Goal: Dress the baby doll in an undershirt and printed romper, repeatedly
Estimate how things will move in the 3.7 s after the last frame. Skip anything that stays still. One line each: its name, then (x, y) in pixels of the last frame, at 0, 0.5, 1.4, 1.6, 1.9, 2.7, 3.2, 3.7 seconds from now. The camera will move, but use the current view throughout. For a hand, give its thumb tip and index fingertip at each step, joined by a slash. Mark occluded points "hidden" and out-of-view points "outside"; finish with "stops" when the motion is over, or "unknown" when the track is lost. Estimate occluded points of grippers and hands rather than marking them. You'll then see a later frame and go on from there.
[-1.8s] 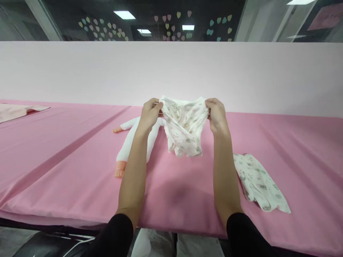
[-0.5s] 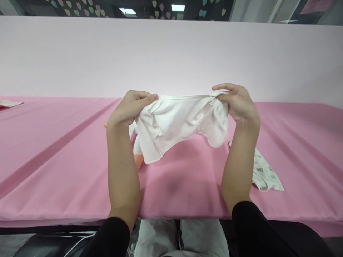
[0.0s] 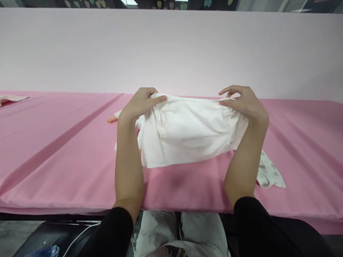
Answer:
white printed baby undershirt: (190, 130) (181, 130) (175, 126) (179, 122) (191, 111) (187, 147) (189, 136) (191, 137)
right hand: (222, 103)/(220, 97) (233, 97)/(226, 93) (203, 114)/(199, 114) (217, 105)/(211, 105) (264, 82)/(261, 76) (214, 123)/(210, 125) (217, 122)/(210, 119) (212, 124)/(210, 123)

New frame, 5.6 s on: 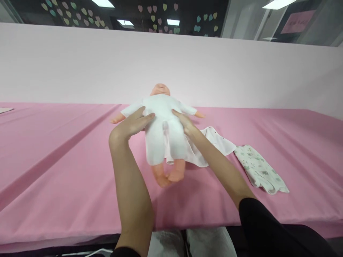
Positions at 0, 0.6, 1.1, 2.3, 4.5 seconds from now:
white printed baby undershirt: (204, 148) (204, 148) (204, 148) (173, 152) (179, 146)
baby doll: (162, 120) (198, 140) (197, 142) (196, 138) hidden
right hand: (171, 111)/(169, 112) (206, 135)/(204, 134) (205, 138)/(203, 139) (170, 132)/(167, 128) unknown

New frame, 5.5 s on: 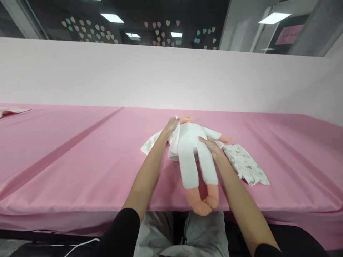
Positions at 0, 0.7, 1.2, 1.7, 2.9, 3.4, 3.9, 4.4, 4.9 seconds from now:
white printed baby undershirt: (173, 143) (173, 141) (179, 141) (176, 133) (173, 136) (174, 136) (175, 137) (182, 135) (182, 136)
baby doll: (192, 141) (185, 145) (188, 144) (188, 144) (187, 145) (185, 145) (185, 148) (181, 146) (181, 146)
left hand: (180, 119)/(179, 122) (187, 118)/(190, 112) (192, 135)/(190, 120) (201, 132)/(203, 128) (200, 126)/(206, 116) (198, 128)/(206, 121) (198, 134)/(204, 128) (198, 123)/(196, 119) (176, 122)/(177, 119)
right hand: (198, 138)/(198, 136) (191, 141)/(190, 138) (194, 137)/(193, 134) (196, 136)/(192, 134) (200, 133)/(200, 130) (220, 123)/(218, 119) (218, 119)/(214, 116) (197, 130)/(197, 127) (203, 135)/(202, 132)

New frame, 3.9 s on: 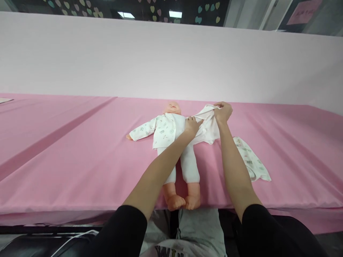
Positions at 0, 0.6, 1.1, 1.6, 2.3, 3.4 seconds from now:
white printed baby undershirt: (169, 130) (175, 127) (177, 128) (170, 129) (172, 125) (172, 125)
left hand: (195, 127)/(202, 120) (195, 114)/(193, 109) (171, 113)/(172, 110) (160, 128)/(162, 119) unknown
right hand: (217, 110)/(214, 106) (194, 122)/(193, 118) (201, 128)/(200, 125) (189, 126)/(186, 121) (191, 132)/(192, 123) (187, 136)/(189, 128)

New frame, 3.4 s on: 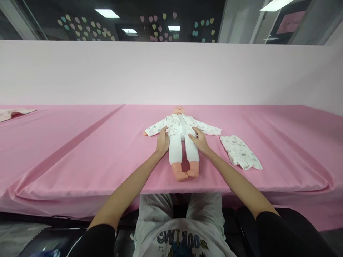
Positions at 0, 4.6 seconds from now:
baby doll: (182, 134) (180, 169)
printed baby romper pants: (240, 152) (246, 155)
left hand: (166, 133)/(169, 128) (201, 159)/(199, 142)
right hand: (189, 134)/(191, 128) (224, 138)/(225, 137)

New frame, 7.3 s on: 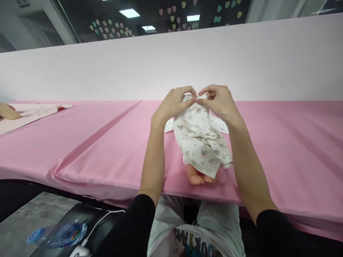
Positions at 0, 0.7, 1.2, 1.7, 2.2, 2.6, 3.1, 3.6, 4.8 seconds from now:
white printed baby undershirt: (170, 126) (170, 126) (170, 126) (170, 126) (170, 126) (170, 126) (170, 126) (170, 126) (189, 119)
printed baby romper pants: (199, 137) (202, 135) (212, 127) (208, 127) (204, 130) (200, 126) (203, 127) (211, 124) (249, 115)
left hand: (195, 100)/(197, 101) (200, 88)/(200, 89) (198, 93)/(200, 94) (205, 117)/(203, 112) (207, 107)/(205, 106) (192, 86)/(198, 93) (192, 91)/(196, 94) (191, 90)/(197, 98) (204, 119)/(216, 116)
right hand: (196, 101)/(200, 96) (201, 120)/(196, 103) (213, 92)/(207, 92) (208, 99)/(203, 93) (208, 93)/(205, 92) (199, 103)/(194, 100) (198, 113)/(194, 106) (205, 86)/(212, 94) (273, 63)/(282, 67)

